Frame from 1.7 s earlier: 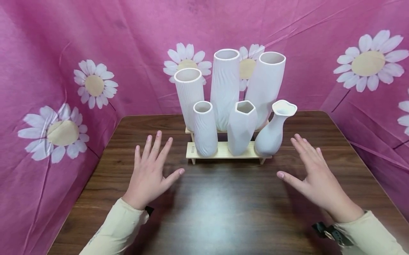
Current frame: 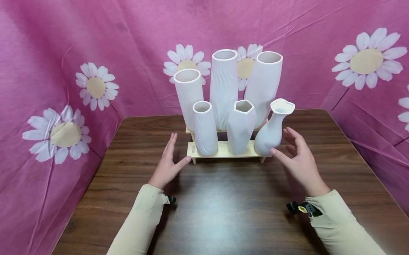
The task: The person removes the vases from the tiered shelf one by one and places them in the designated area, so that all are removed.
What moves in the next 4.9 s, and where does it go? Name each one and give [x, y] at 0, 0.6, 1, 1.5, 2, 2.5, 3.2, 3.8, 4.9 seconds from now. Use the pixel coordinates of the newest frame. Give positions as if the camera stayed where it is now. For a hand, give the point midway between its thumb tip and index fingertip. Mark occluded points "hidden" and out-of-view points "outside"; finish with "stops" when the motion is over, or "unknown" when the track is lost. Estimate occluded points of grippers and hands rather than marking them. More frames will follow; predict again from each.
white curvy vase with flared wavy rim: [272, 130] [272, 130] [272, 130] [272, 131] [271, 130] [271, 130] [278, 130] [282, 128] [296, 124]
left hand: [186, 145] [193, 148] [194, 148] [197, 149] stops
right hand: [285, 138] [281, 131] [280, 125] [281, 123] [276, 129] [275, 128] [281, 127] [286, 126] [300, 122]

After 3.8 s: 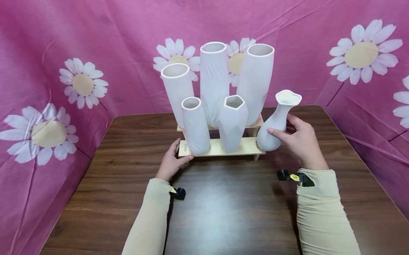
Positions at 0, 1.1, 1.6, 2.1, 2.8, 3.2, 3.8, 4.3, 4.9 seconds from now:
white curvy vase with flared wavy rim: [275, 124] [289, 120] [294, 120] [295, 120] [306, 121] [309, 121] [315, 121] [320, 121] [320, 120]
right hand: [280, 122] [293, 118] [300, 117] [302, 116] [313, 116] [317, 116] [322, 116] [326, 115] [327, 115]

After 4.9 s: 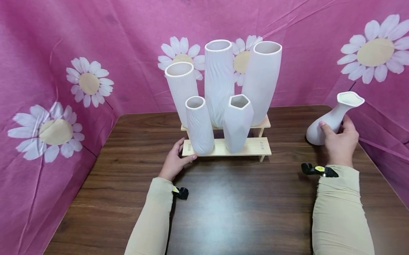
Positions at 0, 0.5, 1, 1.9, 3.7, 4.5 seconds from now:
right hand: [336, 116] [338, 115] [339, 117] [346, 115] [340, 113] [327, 113]

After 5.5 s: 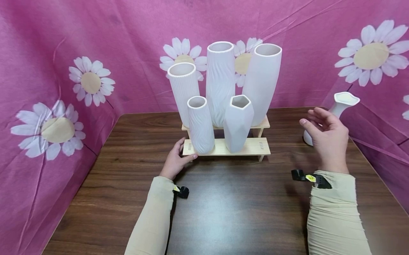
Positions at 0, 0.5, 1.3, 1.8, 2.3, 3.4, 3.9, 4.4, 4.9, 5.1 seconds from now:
right hand: [314, 114] [307, 114] [293, 116] [282, 119] [270, 124] [251, 137] [244, 141] [240, 141] stops

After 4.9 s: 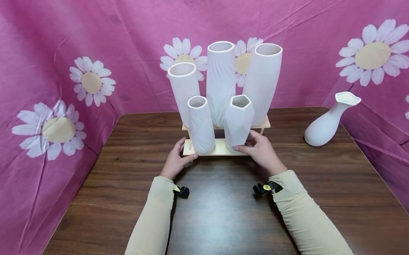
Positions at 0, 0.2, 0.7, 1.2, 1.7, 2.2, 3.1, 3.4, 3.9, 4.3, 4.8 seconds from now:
white faceted vase with pentagonal opening: [238, 125] [239, 124] [241, 123] [255, 124] [265, 125] [277, 127] [305, 128] [312, 128] [319, 133] [326, 135] [335, 135]
right hand: [240, 140] [241, 141] [243, 138] [254, 140] [264, 141] [275, 143] [299, 145] [305, 144] [313, 148] [319, 150] [325, 151]

